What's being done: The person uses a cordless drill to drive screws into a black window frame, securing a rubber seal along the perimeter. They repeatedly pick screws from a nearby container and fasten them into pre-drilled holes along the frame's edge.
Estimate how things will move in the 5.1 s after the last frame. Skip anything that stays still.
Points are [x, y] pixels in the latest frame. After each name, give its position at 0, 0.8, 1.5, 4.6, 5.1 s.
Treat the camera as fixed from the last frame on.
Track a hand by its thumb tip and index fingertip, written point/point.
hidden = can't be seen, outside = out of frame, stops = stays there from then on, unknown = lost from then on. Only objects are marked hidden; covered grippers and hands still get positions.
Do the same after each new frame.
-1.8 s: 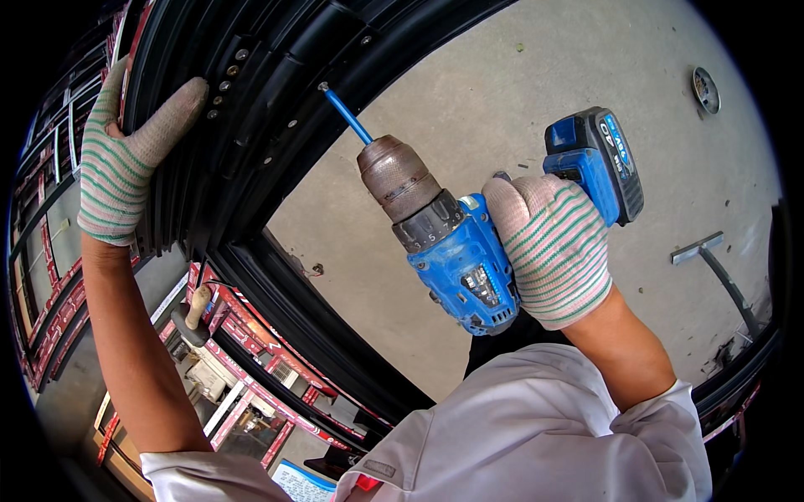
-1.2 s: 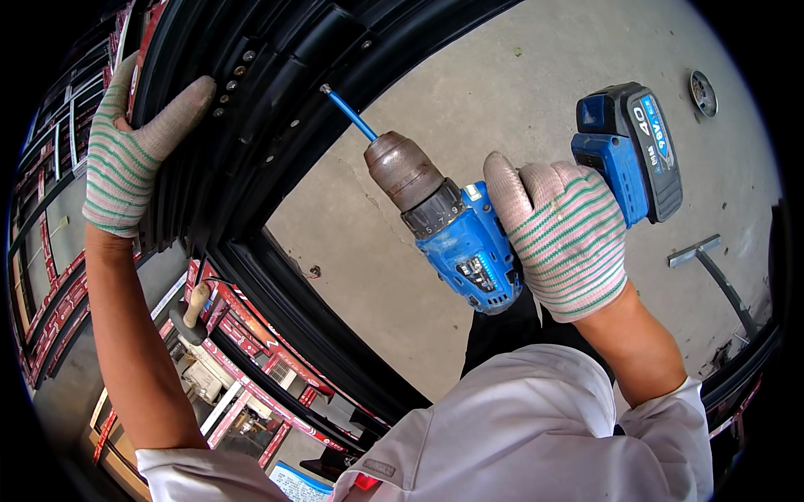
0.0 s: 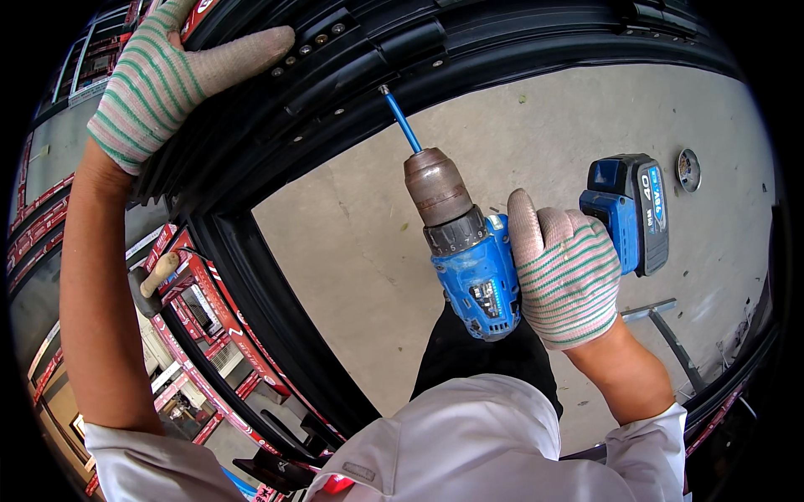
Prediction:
blue cordless drill: [477, 261] [482, 262] [454, 287] [454, 277] [416, 289]
left hand: [338, 51]/outside [319, 57]/outside [329, 58]/outside [321, 55]/outside [323, 49]/outside
right hand: [517, 248]/[521, 190] [519, 249]/[519, 190] [478, 274]/[478, 220] [455, 280]/[465, 227] [395, 299]/[406, 250]

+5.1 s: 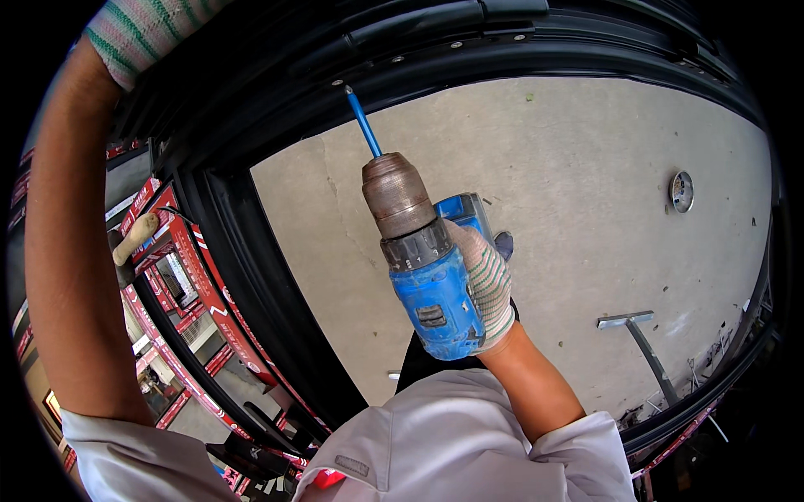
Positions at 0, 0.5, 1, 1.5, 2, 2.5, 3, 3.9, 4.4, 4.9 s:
blue cordless drill: [431, 274] [426, 269] [414, 272] [408, 276] [445, 293] [495, 260] [492, 262] [492, 266] [469, 284] [471, 282]
right hand: [406, 283]/[424, 231] [397, 287]/[416, 228] [414, 267]/[435, 228] [421, 265]/[435, 225] [438, 276]/[460, 226] [464, 256]/[495, 212] [463, 253]/[496, 208] [465, 254]/[448, 239] [420, 271]/[419, 252] [423, 273]/[433, 243]

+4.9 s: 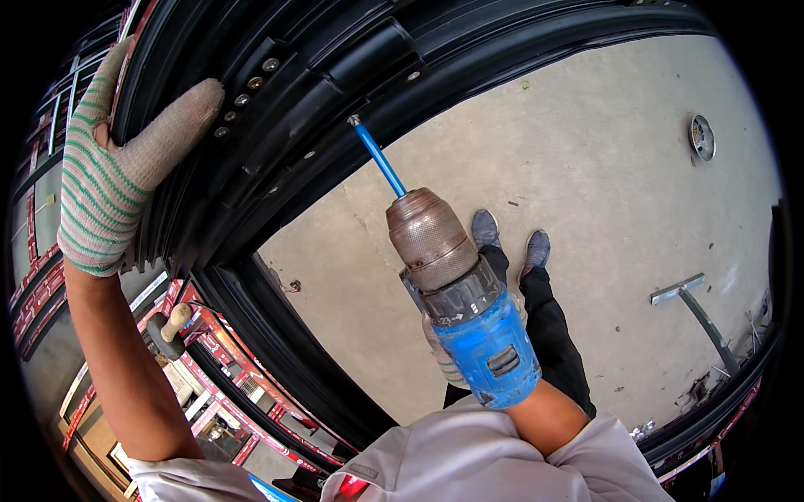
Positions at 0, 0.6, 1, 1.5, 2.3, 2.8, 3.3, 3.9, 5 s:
blue cordless drill: [472, 319] [471, 319] [505, 297] [507, 294] [526, 292] [505, 300] [489, 306] [582, 265] [632, 244]
left hand: [210, 102]/[161, 43] [214, 97]/[161, 40] [202, 100]/[156, 45] [195, 108]/[150, 54] [188, 115]/[145, 57] [189, 112]/[148, 55] [193, 113]/[156, 52] [200, 119]/[164, 24] unknown
right hand: [423, 319]/[429, 288] [431, 317]/[443, 274] [453, 295]/[465, 260] [458, 290]/[469, 255] [463, 321]/[439, 301] [432, 317]/[428, 288] [435, 318]/[438, 295] [573, 276]/[541, 243] [604, 248]/[604, 200]

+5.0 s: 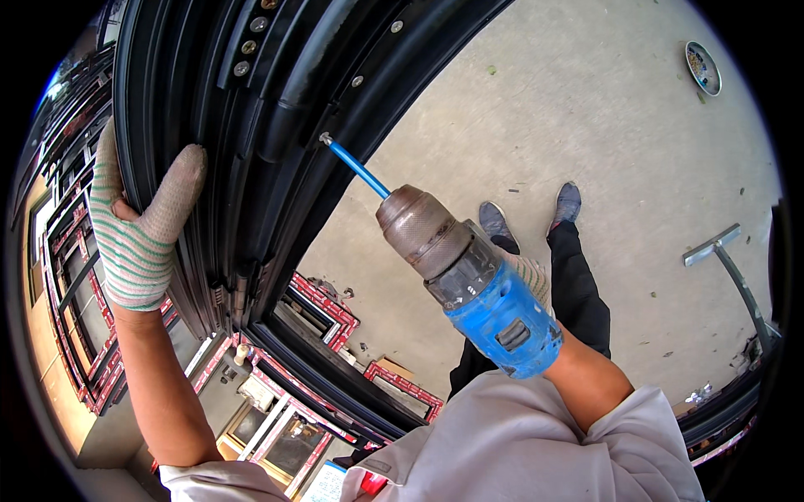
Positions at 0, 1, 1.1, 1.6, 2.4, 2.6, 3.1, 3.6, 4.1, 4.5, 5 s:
blue cordless drill: [482, 299] [471, 303] [483, 297] [503, 289] [497, 285] [507, 283] [517, 301] [516, 291] [539, 268] [540, 248] [545, 245]
left hand: [192, 158]/[157, 114] [182, 171]/[145, 122] [184, 163]/[149, 121] [184, 164]/[146, 116] [176, 174]/[142, 131] [179, 174]/[145, 126] [168, 169]/[142, 124] [177, 169]/[151, 113] [183, 150]/[148, 90] [179, 152]/[152, 103] [174, 162]/[146, 108]
right hand: [440, 310]/[443, 269] [495, 272]/[506, 249] [504, 263]/[514, 235] [492, 275]/[495, 241] [500, 257]/[504, 220] [524, 244]/[530, 207] [506, 272]/[511, 249] [541, 242]/[548, 217] [547, 244]/[555, 205] [536, 231]/[540, 191] [534, 229]/[533, 190]

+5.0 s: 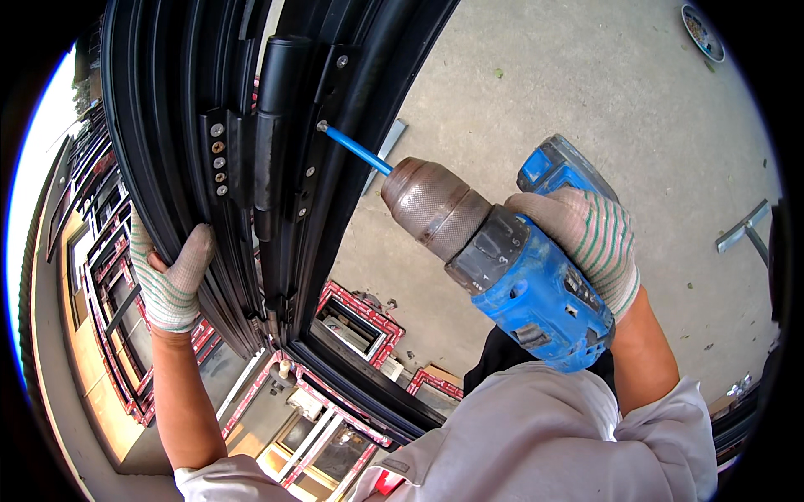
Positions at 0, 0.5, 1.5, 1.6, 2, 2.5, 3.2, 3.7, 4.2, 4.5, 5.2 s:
blue cordless drill: [525, 270] [536, 299] [545, 260] [555, 243] [581, 220] [591, 231] [573, 240] [602, 217] [561, 281] [563, 293] [547, 252]
left hand: [201, 230]/[169, 187] [199, 233]/[173, 196] [208, 225]/[173, 176] [208, 226]/[173, 176] [209, 226]/[170, 172] [204, 232]/[170, 179] [201, 237]/[170, 189] [201, 242]/[172, 190] [200, 245]/[173, 208] [205, 253]/[178, 213] [212, 229]/[168, 176]
right hand: [515, 255]/[511, 217] [523, 266]/[527, 237] [579, 222]/[561, 154] [586, 205]/[560, 141] [595, 174]/[569, 119] [563, 236]/[552, 167] [559, 227]/[548, 169] [598, 246]/[546, 203] [532, 261]/[535, 232] [532, 273]/[534, 243] [566, 250]/[566, 198]

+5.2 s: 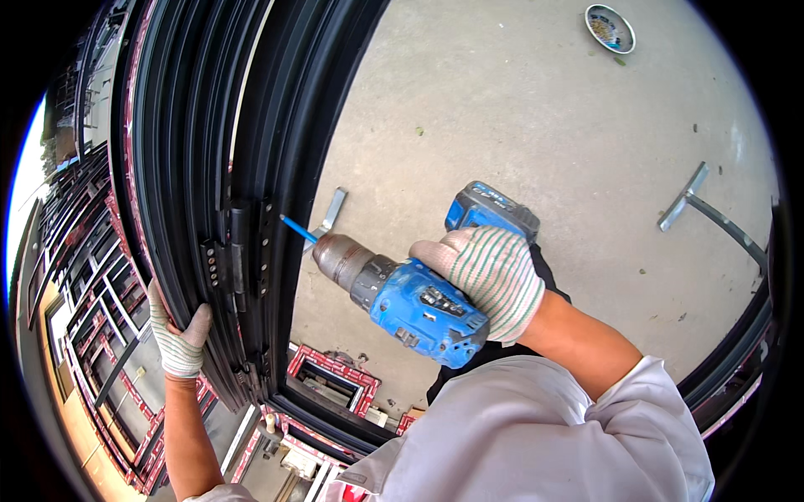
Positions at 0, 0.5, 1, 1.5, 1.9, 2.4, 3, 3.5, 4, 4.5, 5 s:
blue cordless drill: [417, 295] [568, 253] [658, 115] hidden hidden hidden hidden hidden hidden hidden hidden
left hand: [202, 308]/[163, 270] [208, 307]/[174, 266] [218, 307]/[174, 268] outside unknown
right hand: [434, 290]/[424, 256] [589, 230]/[584, 233] [675, 123]/[668, 119] unknown

